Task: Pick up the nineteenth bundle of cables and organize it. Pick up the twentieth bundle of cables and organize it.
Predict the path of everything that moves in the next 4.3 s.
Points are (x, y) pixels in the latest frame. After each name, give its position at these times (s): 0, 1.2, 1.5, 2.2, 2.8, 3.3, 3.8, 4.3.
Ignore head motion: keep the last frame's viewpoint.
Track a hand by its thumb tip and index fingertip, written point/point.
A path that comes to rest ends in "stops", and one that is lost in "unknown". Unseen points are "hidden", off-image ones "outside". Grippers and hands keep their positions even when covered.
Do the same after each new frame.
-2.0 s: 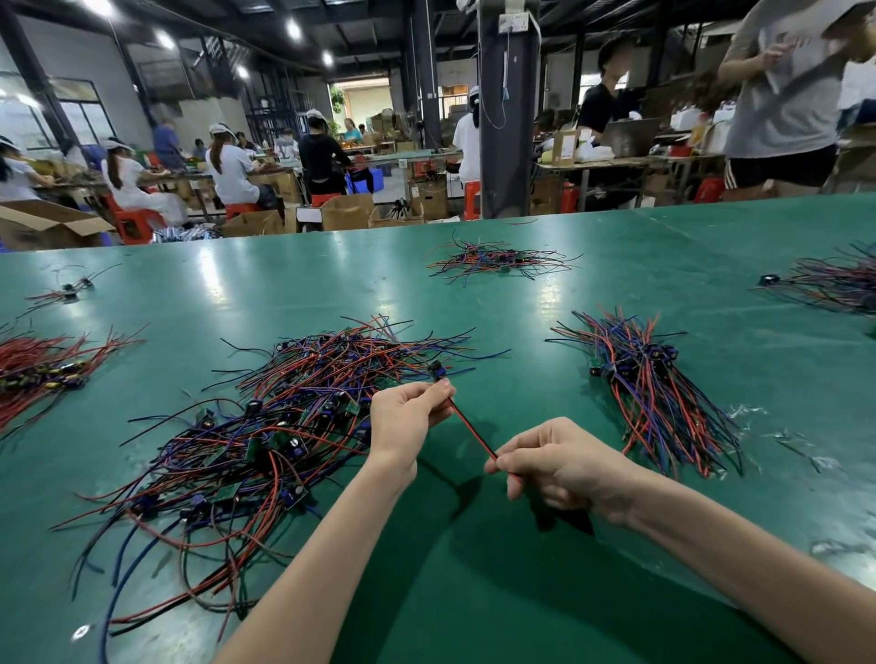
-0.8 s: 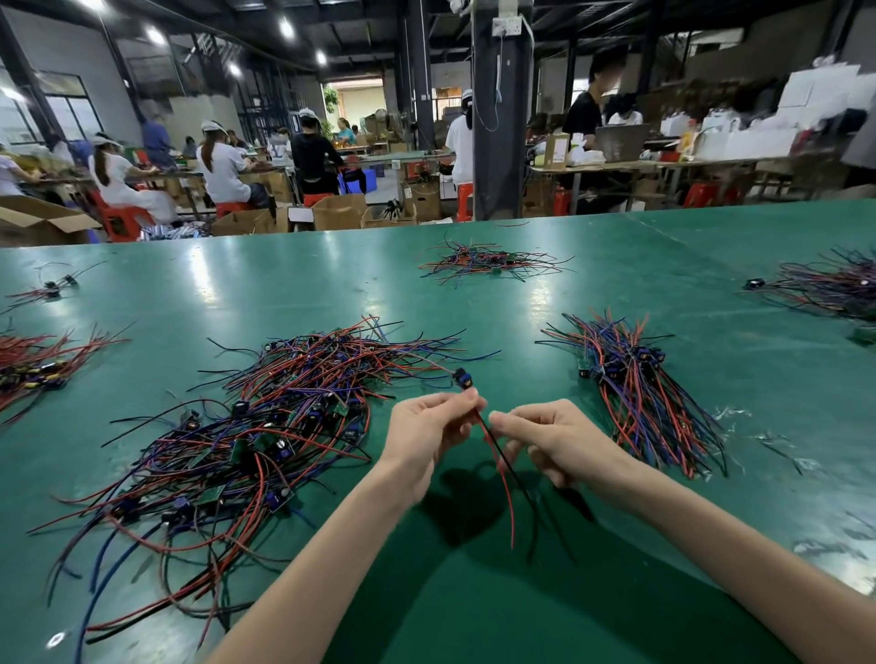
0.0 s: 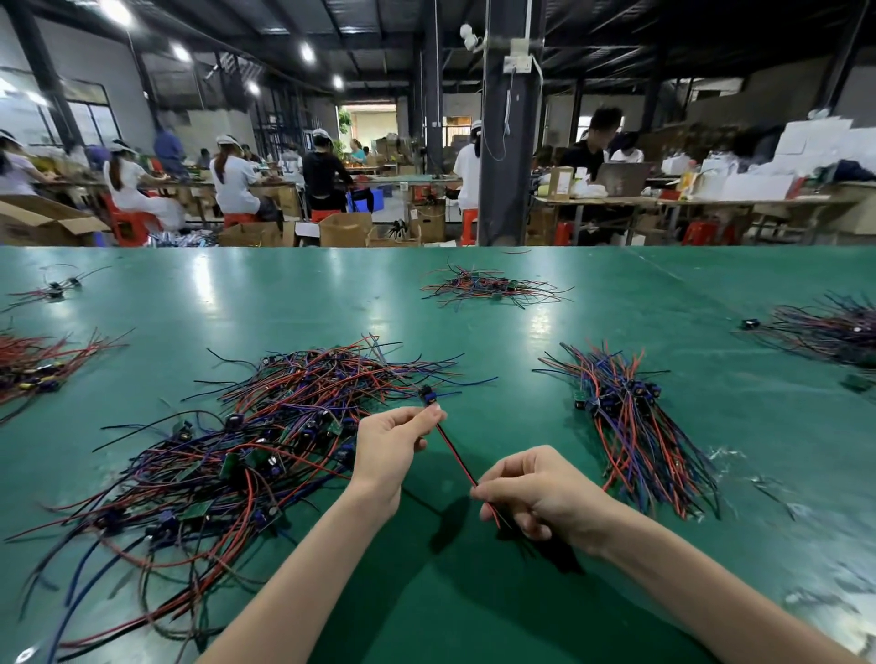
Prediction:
small module with red, black and blue wires: (428, 396) (475, 421) (542, 347) (622, 394) hidden hidden hidden hidden
small module with red, black and blue wires: hidden hidden hidden hidden hidden (283, 384) (315, 306) (434, 399)
left hand: (441, 406)/(446, 415) (489, 439)/(496, 454) (481, 429)/(492, 444) (479, 434)/(492, 445) (306, 410)/(304, 388) (276, 388)/(280, 382) (300, 313)/(304, 311) (436, 395)/(430, 392)
right hand: (473, 492)/(482, 499) (486, 464)/(490, 479) (547, 389)/(543, 400) (635, 418)/(627, 401) (636, 427)/(614, 421) (639, 432)/(622, 420) (632, 433)/(620, 424) (624, 419)/(623, 408)

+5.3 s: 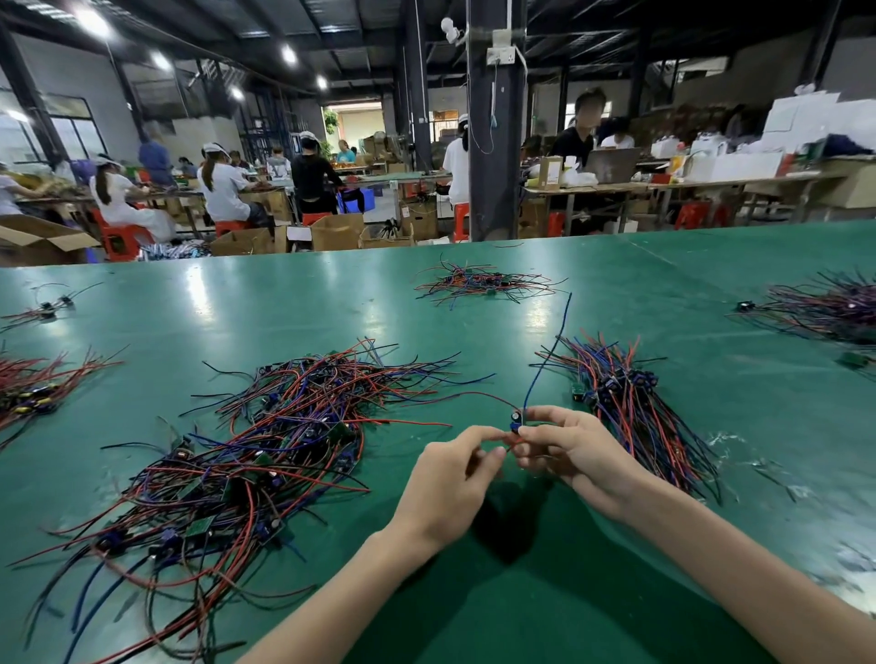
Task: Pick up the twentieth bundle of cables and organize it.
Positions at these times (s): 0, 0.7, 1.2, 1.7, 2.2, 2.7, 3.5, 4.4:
small module with red, black and blue wires: (516, 420) (530, 418) (518, 430) (536, 418) (546, 407) (601, 357) (465, 303) (465, 303)
small module with red, black and blue wires: hidden hidden (380, 426) (437, 424) (446, 444) (435, 448) (439, 427) (475, 415)
left hand: (502, 446)/(507, 432) (502, 453)/(504, 470) (388, 418)/(391, 411) (421, 385)/(435, 373) (399, 420)/(404, 402) (441, 447)/(430, 442) (447, 425)/(439, 425) (472, 424)/(507, 425)
right hand: (515, 434)/(515, 420) (531, 432)/(508, 420) (524, 440)/(500, 439) (544, 429)/(515, 424) (555, 417)/(525, 416) (610, 366)/(575, 364) (523, 378)/(505, 379) (496, 397)/(476, 406)

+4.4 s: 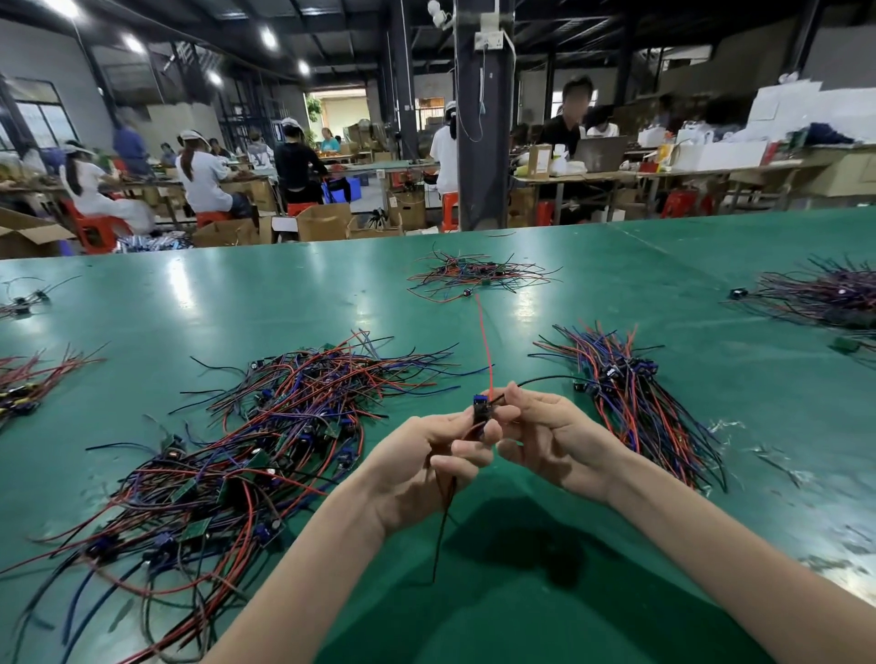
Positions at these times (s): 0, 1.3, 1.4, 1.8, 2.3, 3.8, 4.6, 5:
small module with red, black and blue wires: (482, 408) (501, 424) (501, 422) (499, 427) (494, 458) (485, 479) (486, 479) (475, 486)
left hand: (480, 418)/(515, 417) (500, 422)/(509, 443) (500, 424)/(501, 439) (502, 435)/(498, 443) (503, 441)/(496, 458) (500, 465)/(486, 470) (508, 468)/(482, 473) (500, 469)/(477, 478)
right hand: (503, 390)/(482, 399) (510, 396)/(503, 400) (509, 397)/(500, 399) (497, 418)/(493, 414) (488, 425)/(501, 421) (472, 435)/(489, 436) (508, 378)/(522, 385) (518, 365)/(527, 381)

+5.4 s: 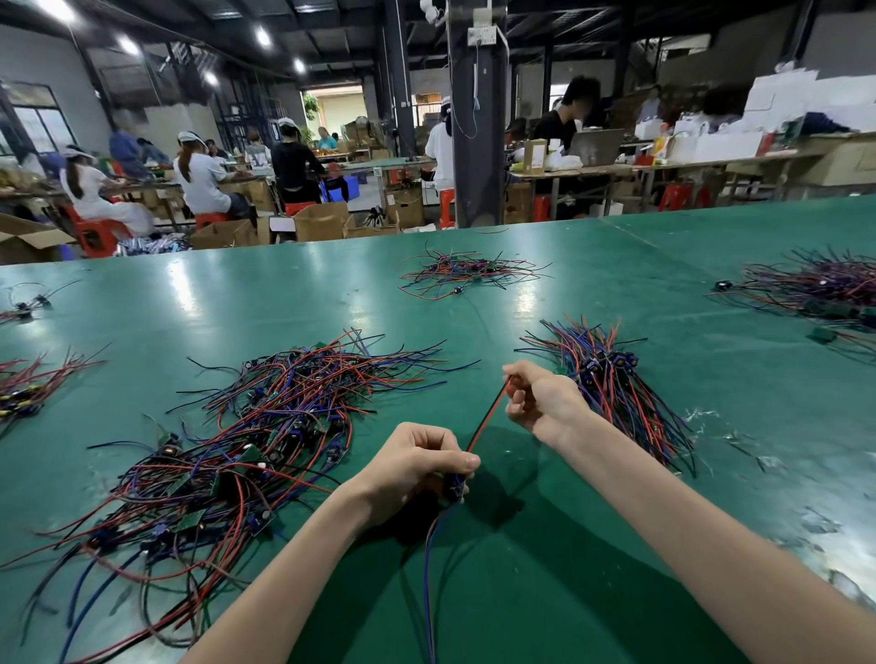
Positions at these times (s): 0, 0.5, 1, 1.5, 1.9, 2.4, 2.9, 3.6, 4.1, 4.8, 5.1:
small module with red, black and blue wires: (456, 483) (456, 492) (459, 466) (459, 461) (460, 474) (470, 494) (430, 427) (440, 410) (445, 418) (418, 398) (398, 390)
left hand: (483, 469)/(450, 472) (484, 475)/(453, 478) (476, 448)/(452, 460) (470, 447)/(453, 456) (477, 453)/(458, 464) (499, 478)/(469, 485) (436, 398)/(428, 418) (450, 423)/(449, 395) (460, 433)/(457, 418) (432, 410)/(423, 396) (414, 400)/(404, 388)
right hand: (501, 371)/(509, 380) (499, 381)/(510, 387) (462, 387)/(463, 416) (450, 423)/(461, 429) (461, 405)/(472, 415) (497, 381)/(503, 393) (427, 455)/(441, 470) (446, 435)/(455, 464) (455, 447)/(463, 467) (441, 458)/(446, 467) (436, 467)/(442, 473)

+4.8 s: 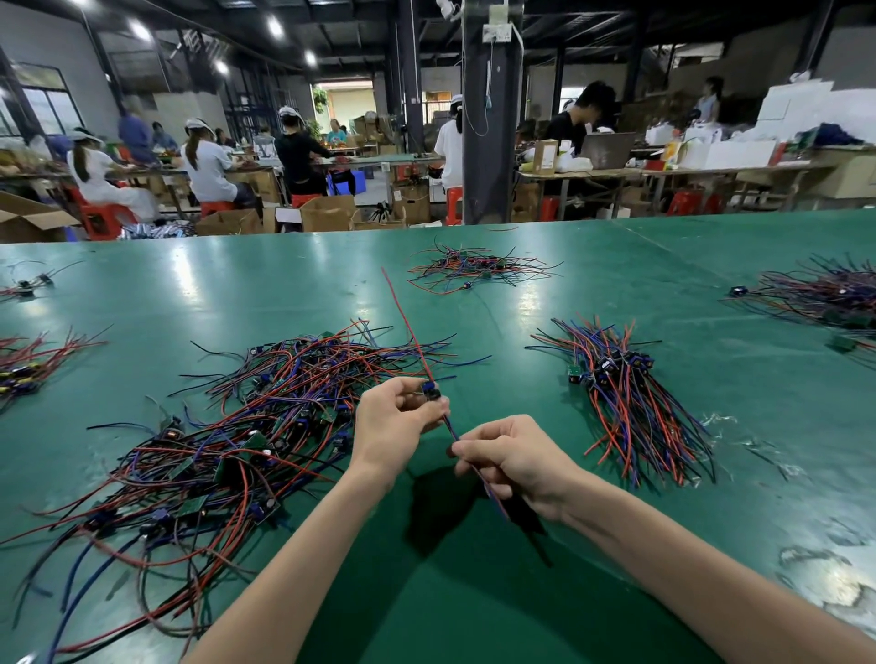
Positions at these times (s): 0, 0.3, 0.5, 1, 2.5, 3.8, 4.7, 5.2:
small module with red, black and blue wires: (430, 390) (410, 380) (407, 378) (385, 369) (448, 394) (385, 371) (545, 327) (609, 376)
left hand: (443, 403)/(434, 389) (425, 392)/(415, 379) (422, 390)/(412, 377) (402, 379)/(392, 368) (467, 412)/(462, 398) (405, 381)/(395, 369) (467, 413)/(464, 401) (432, 406)/(435, 393)
right hand: (452, 453)/(457, 461) (447, 461)/(453, 468) (446, 460)/(447, 465) (447, 457)/(431, 463) (461, 428)/(457, 451) (448, 465)/(437, 465) (543, 360)/(544, 366) (627, 400)/(633, 398)

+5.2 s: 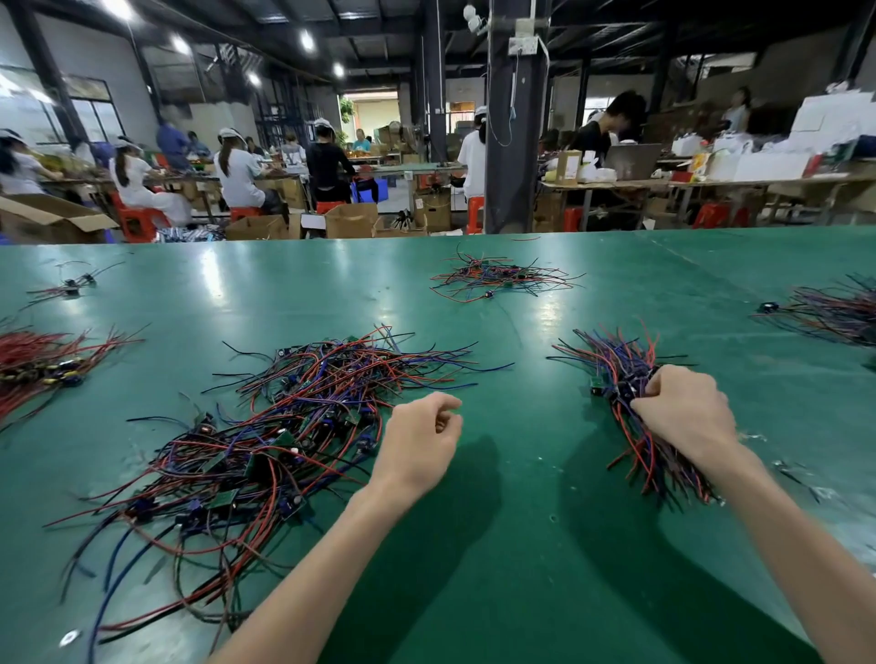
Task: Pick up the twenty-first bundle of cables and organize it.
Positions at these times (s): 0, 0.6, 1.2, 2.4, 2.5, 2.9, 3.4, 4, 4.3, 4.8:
small module with red, black and blue wires: hidden hidden (277, 378) (492, 419) (497, 419) (514, 419) (513, 419) (513, 435) (518, 446) (513, 469)
left hand: (453, 412)/(456, 399) (298, 406)/(292, 397) (272, 383)/(279, 379) (468, 411)/(482, 405) (481, 420)/(491, 419) (502, 441)/(506, 439) (502, 437)/(504, 440) (521, 450)/(520, 464) (527, 446)/(537, 454) (525, 455)/(520, 464)
right hand: (651, 414)/(656, 412) (532, 424)/(538, 425) (520, 427)/(523, 433) (515, 407)/(510, 401) (523, 400)/(517, 394) (533, 391)/(528, 381) (515, 407)/(510, 404) (513, 411)/(524, 410) (513, 420)/(520, 412) (505, 428)/(519, 427)

